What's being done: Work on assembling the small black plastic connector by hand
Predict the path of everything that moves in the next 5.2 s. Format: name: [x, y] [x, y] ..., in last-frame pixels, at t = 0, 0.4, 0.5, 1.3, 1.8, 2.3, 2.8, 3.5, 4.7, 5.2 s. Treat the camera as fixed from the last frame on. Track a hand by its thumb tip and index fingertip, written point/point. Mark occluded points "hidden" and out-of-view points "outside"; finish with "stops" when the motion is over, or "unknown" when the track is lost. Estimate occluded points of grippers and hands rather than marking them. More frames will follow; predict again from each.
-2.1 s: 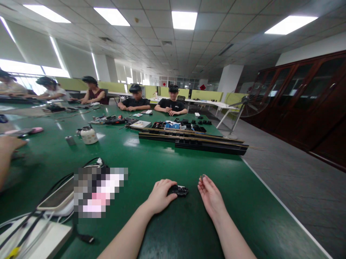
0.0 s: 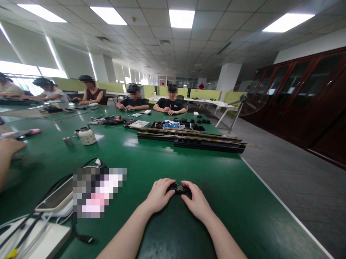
small gray metal insert: [179, 187] [179, 186] [179, 186] [179, 187] [179, 187] [182, 186] [188, 181] [194, 177] [200, 176] [198, 175]
right hand: [184, 196]/[181, 183] [184, 195]/[181, 184] [184, 195]/[181, 184] [181, 195]/[180, 185] [182, 195]/[180, 189] [184, 190]/[183, 185] [187, 183]/[188, 178] [196, 178]/[195, 175] [202, 176]/[203, 175] [200, 176]/[200, 174]

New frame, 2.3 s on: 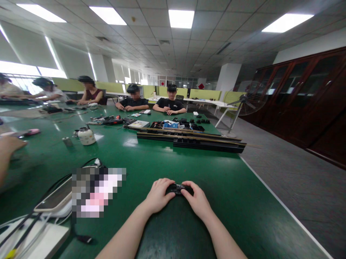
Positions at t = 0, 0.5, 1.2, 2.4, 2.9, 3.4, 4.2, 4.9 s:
small gray metal insert: [181, 186] [187, 181] [194, 177] [199, 176] [198, 175] [188, 179] [179, 187] [179, 188]
right hand: [183, 190]/[182, 185] [186, 183]/[187, 178] [195, 178]/[195, 175] [201, 176]/[202, 175] [199, 176]/[199, 174] [188, 182]/[188, 178] [181, 195]/[178, 188] [183, 196]/[181, 182]

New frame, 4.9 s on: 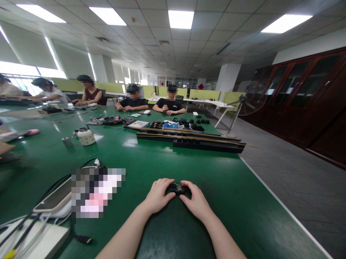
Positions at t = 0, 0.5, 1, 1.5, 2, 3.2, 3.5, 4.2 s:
small gray metal insert: [178, 188] [179, 187] [178, 188] [178, 188] [179, 188] [178, 188] [183, 185] [190, 180]
right hand: [183, 196]/[180, 183] [183, 196]/[180, 184] [181, 195]/[180, 184] [182, 194]/[180, 185] [181, 196]/[179, 187] [181, 193]/[179, 188] [184, 188]/[183, 185] [189, 181]/[190, 178]

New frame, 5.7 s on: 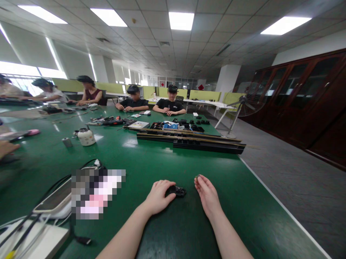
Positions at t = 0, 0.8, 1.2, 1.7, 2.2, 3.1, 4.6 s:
small gray metal insert: [197, 177] [194, 177] [188, 181] [179, 188] stops
right hand: [198, 177]/[199, 176] [194, 179]/[195, 176] [187, 183]/[188, 179] [181, 192]/[180, 187] [180, 196]/[177, 191] [182, 196]/[179, 186] [182, 197]/[180, 187]

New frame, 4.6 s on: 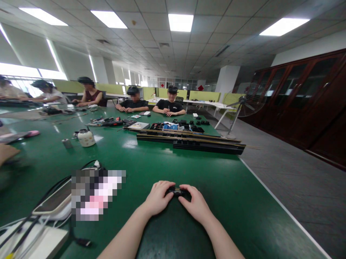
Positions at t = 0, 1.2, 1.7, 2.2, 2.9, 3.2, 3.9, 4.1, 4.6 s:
small gray metal insert: [178, 190] [181, 187] [190, 180] [196, 177] [197, 178] [197, 178] [184, 184] [178, 188] [178, 189]
right hand: [182, 198]/[179, 188] [183, 190]/[182, 187] [190, 181]/[190, 178] [197, 178]/[197, 176] [198, 178]/[198, 177] [198, 178]/[197, 177] [184, 187]/[183, 182] [180, 194]/[178, 190] [181, 196]/[176, 191]

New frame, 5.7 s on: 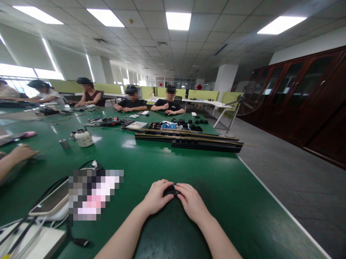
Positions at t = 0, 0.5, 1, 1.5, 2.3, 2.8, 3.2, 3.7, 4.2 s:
small gray metal insert: hidden [176, 188] [176, 187] [175, 187] [176, 189] [176, 188] [177, 187] [185, 181] [190, 178]
right hand: [179, 194]/[172, 188] [181, 196]/[176, 183] [181, 192]/[178, 183] [179, 192]/[178, 183] [180, 192]/[177, 185] [178, 197]/[175, 190] [179, 192]/[178, 187] [184, 183]/[185, 180] [190, 179]/[191, 175]

